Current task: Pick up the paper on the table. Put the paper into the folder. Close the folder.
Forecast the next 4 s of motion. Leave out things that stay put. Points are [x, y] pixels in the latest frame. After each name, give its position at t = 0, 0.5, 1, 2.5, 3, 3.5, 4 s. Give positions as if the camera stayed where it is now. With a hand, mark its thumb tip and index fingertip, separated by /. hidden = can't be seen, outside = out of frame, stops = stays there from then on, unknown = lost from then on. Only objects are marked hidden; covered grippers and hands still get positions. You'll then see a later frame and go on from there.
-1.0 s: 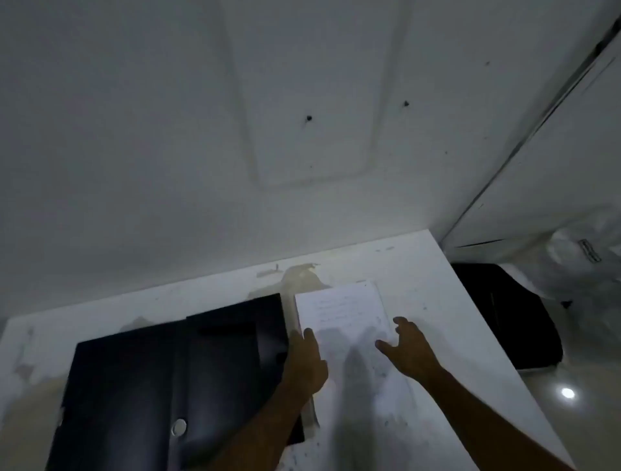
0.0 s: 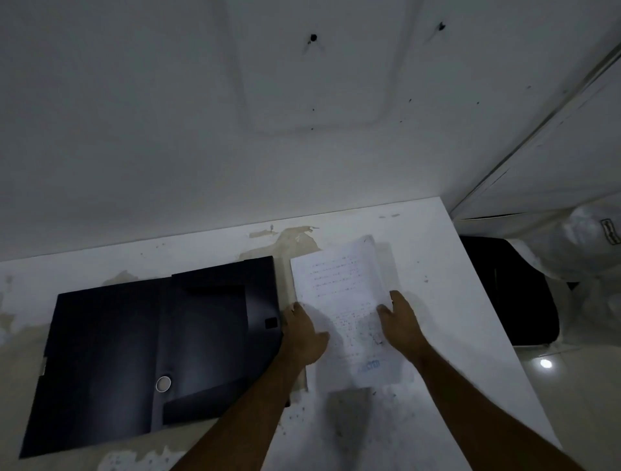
white handwritten paper: [345, 315] [310, 304] [137, 351] [214, 333] stops
black folder: [163, 350] [163, 350] [163, 350] [163, 350] [163, 350] [81, 356] [49, 366]
left hand: [331, 329]/[299, 304] [268, 301]/[275, 287] [89, 359]/[96, 340] [185, 336]/[192, 326] [180, 339]/[169, 336] [111, 359]/[42, 362] [51, 343]/[25, 358]
right hand: [381, 304]/[379, 297] [347, 291]/[336, 284] [251, 322]/[271, 295] [244, 337]/[269, 303] stops

